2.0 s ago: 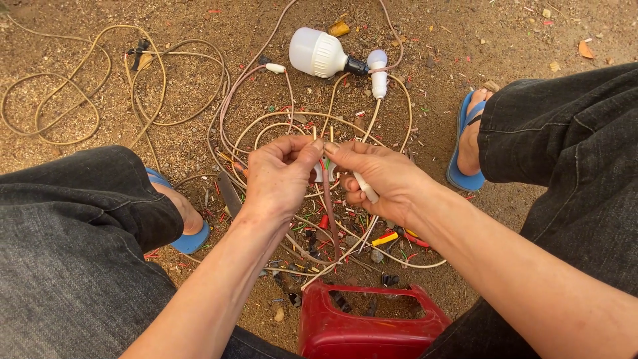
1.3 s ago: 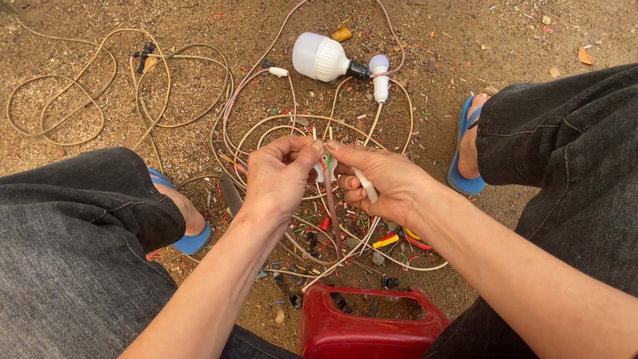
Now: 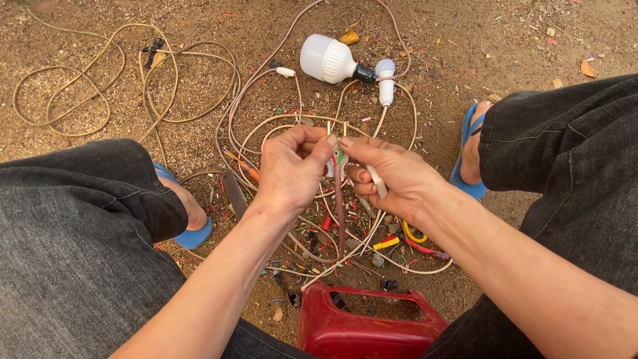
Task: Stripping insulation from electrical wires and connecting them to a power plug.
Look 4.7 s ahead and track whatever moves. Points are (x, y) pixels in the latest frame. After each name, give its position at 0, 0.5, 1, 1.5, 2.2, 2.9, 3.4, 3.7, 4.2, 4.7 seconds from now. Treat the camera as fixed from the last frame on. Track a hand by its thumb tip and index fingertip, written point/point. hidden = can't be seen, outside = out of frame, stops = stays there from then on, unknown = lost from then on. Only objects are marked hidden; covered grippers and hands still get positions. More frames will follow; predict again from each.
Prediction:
left hand: (330, 141)/(328, 139) (331, 138)/(328, 141) (327, 141)/(327, 146) (329, 140)/(326, 143) (326, 149)/(323, 150) stops

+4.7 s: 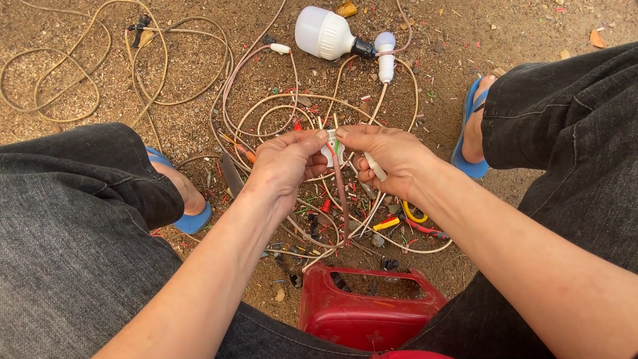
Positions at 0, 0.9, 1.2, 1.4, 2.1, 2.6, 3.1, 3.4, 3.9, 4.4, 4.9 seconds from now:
white plastic plug cover: (375, 167) (376, 171) (376, 167) (376, 161) (360, 142) (339, 147) (335, 152) stops
left hand: (322, 136)/(320, 137) (321, 142)/(321, 141) (322, 141)/(320, 142) (322, 140)/(319, 141) (317, 138)/(315, 140) (319, 138)/(316, 141) (320, 142)/(318, 143) (321, 143)/(317, 144) (319, 144)/(318, 145) (314, 146)/(318, 146) (325, 147)/(316, 142)
right hand: (341, 130)/(342, 134) (341, 135)/(341, 139) (353, 129)/(346, 139) (369, 130)/(356, 135) (368, 135)/(363, 122) (352, 148)/(342, 133) (345, 156)/(344, 143) (344, 158)/(347, 144) (347, 159)/(350, 145) (345, 161)/(349, 147) (338, 161)/(345, 153)

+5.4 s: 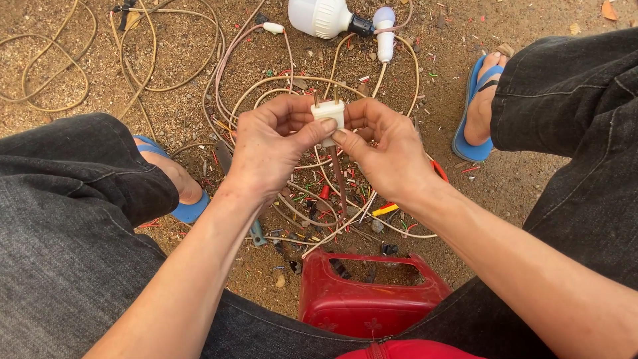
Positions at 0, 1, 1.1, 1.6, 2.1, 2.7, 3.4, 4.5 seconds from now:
white two-pin plug body with pink cord: (328, 118) (331, 126) (326, 122) (322, 137) (323, 149) (329, 109) (334, 106) (342, 125)
white plastic plug cover: (329, 119) (332, 128) (327, 122) (322, 136) (323, 147) (331, 111) (335, 109) (344, 127)
left hand: (331, 125)/(318, 105) (329, 135)/(323, 116) (321, 125)/(317, 117) (321, 130)/(308, 136) (322, 136)/(310, 139) (335, 127)/(321, 106) (337, 127)/(326, 98) (331, 137)/(329, 119)
right hand: (336, 132)/(335, 120) (347, 131)/(336, 116) (350, 124)/(340, 125) (333, 143)/(324, 155) (336, 136)/(327, 160) (352, 106)/(337, 109) (347, 104)/(336, 98) (346, 127)/(343, 123)

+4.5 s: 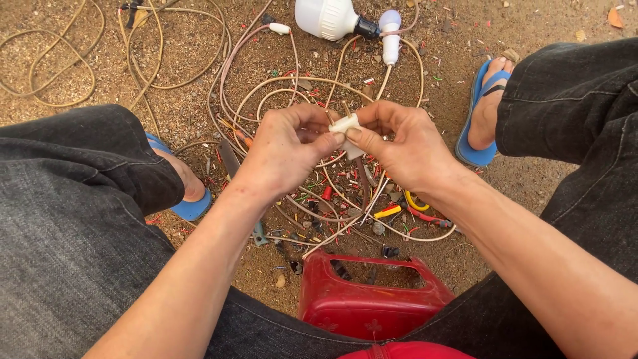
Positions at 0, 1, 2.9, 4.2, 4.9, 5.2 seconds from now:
white two-pin plug body with pink cord: (346, 130) (355, 126) (366, 120) (345, 129) (346, 123) (347, 121)
white plastic plug cover: (347, 132) (355, 126) (366, 120) (345, 129) (346, 123) (347, 121)
left hand: (335, 141)/(334, 124) (339, 139)/(339, 123) outside (325, 112)/(322, 113) (328, 117)/(322, 117) (339, 127)/(331, 119)
right hand: (350, 132)/(346, 128) (359, 128)/(357, 131) (372, 125)/(365, 120) (350, 137)/(342, 134) (343, 125)/(345, 130) (344, 125)/(345, 129)

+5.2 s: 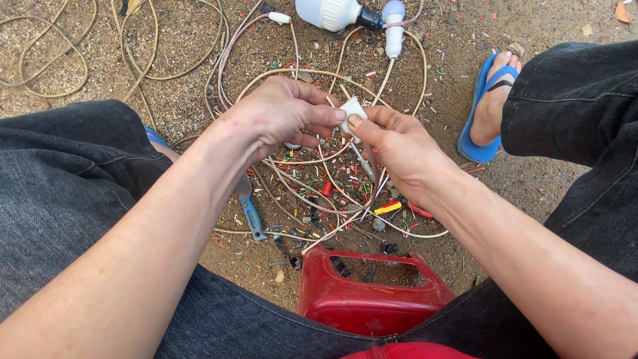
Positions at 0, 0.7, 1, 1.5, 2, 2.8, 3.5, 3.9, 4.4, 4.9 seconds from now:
white two-pin plug body with pink cord: (351, 115) (322, 162) (316, 175) (348, 136) (391, 115) (381, 78) (380, 72) (357, 94) (367, 85) (385, 78)
white plastic plug cover: (351, 115) (322, 162) (316, 175) (348, 136) (391, 115) (381, 78) (380, 72) (357, 94) (367, 85) (386, 78)
roll of black electrical tape: (293, 142) (293, 142) (293, 142) (297, 140) (300, 139) (345, 70) (346, 72) (327, 89) (327, 99) (347, 76)
left hand: (342, 120)/(335, 112) (312, 161)/(311, 156) (307, 173)/(304, 167) (321, 120)/(314, 116) (301, 159)/(300, 144) (321, 71)/(318, 57) (282, 78)/(288, 46) (311, 95)/(327, 73) (312, 82)/(349, 54) (341, 86)/(317, 106)
right hand: (348, 118)/(348, 122) (322, 169)/(323, 173) (315, 177)/(311, 184) (348, 140)/(339, 148) (391, 114)/(378, 120) (384, 85)/(363, 82) (386, 81)/(352, 72) (363, 105)/(334, 94) (378, 95)/(344, 95) (391, 81)/(362, 75)

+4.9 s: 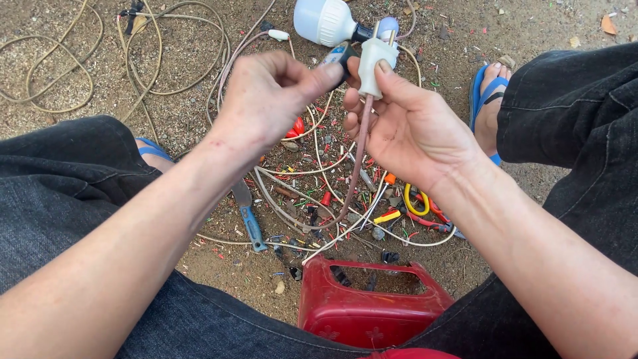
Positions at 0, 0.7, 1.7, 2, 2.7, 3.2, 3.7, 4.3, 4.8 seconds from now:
white two-pin plug body with pink cord: (377, 65) (367, 64) (377, 61) (368, 64) (363, 67) (398, 60) (403, 48) (368, 75) (387, 57)
white plastic plug cover: (378, 65) (368, 64) (380, 61) (370, 64) (365, 68) (402, 59) (407, 47) (368, 75) (387, 57)
roll of black electrical tape: (338, 62) (334, 60) (337, 56) (337, 69) (332, 74) (355, 80) (359, 75) stops
left hand: (334, 74)/(311, 95) (318, 85)/(320, 89) (331, 76)/(326, 91) (322, 89)/(327, 103) (329, 83)/(327, 116) (342, 109)/(345, 129) (328, 111)/(342, 121) (343, 100)/(339, 129) (357, 106)/(346, 103)
right hand: (383, 67)/(354, 62) (374, 69)/(345, 66) (387, 60)/(362, 53) (378, 62)/(347, 62) (372, 68)/(354, 67) (410, 57)/(389, 58) (417, 42)/(389, 41) (372, 76)/(355, 81) (392, 62)/(371, 59)

